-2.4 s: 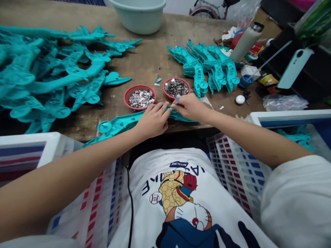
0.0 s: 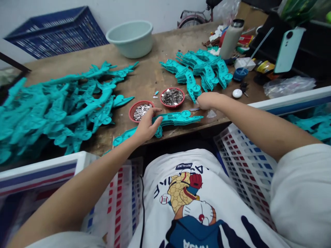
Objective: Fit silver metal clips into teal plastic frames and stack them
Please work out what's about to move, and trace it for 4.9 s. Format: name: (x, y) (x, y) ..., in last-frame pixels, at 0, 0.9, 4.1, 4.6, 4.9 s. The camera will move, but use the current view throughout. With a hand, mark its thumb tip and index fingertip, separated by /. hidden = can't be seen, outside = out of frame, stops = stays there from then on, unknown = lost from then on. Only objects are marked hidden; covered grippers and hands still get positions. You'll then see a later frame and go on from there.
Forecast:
teal plastic frame: (159, 122) (147, 132) outside outside outside
left hand: (161, 116)/(162, 111) (144, 139)/(139, 136) unknown
right hand: (204, 107)/(202, 107) (162, 130)/(147, 136) outside outside unknown

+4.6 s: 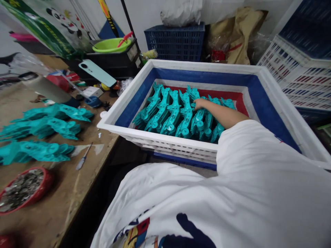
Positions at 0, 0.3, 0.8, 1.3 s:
teal plastic frame: (197, 114) (186, 119) hidden hidden
stack of teal plastic frames: (32, 152) (32, 152) (32, 152) (48, 148)

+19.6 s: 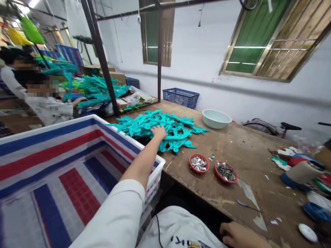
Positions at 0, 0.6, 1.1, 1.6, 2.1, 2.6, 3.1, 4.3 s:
large heap of teal plastic frames: (158, 129) (162, 126) (171, 127) (182, 126) (184, 128) (180, 126) stops
teal plastic frame: hidden hidden hidden hidden (172, 118) (178, 135) (227, 194) (218, 189)
left hand: (172, 134)/(166, 127) (152, 122)/(144, 120) (168, 126)/(159, 126) (183, 124)/(178, 122) (170, 132)/(174, 126) (178, 127)/(178, 129) (222, 191)/(221, 193) (212, 191)/(217, 189)
right hand: (231, 245)/(223, 240) (229, 241)/(217, 227) outside/(215, 236) (234, 244)/(219, 228) (237, 243)/(223, 224) (254, 207)/(240, 198) (227, 196)/(226, 196) (233, 172)/(229, 172)

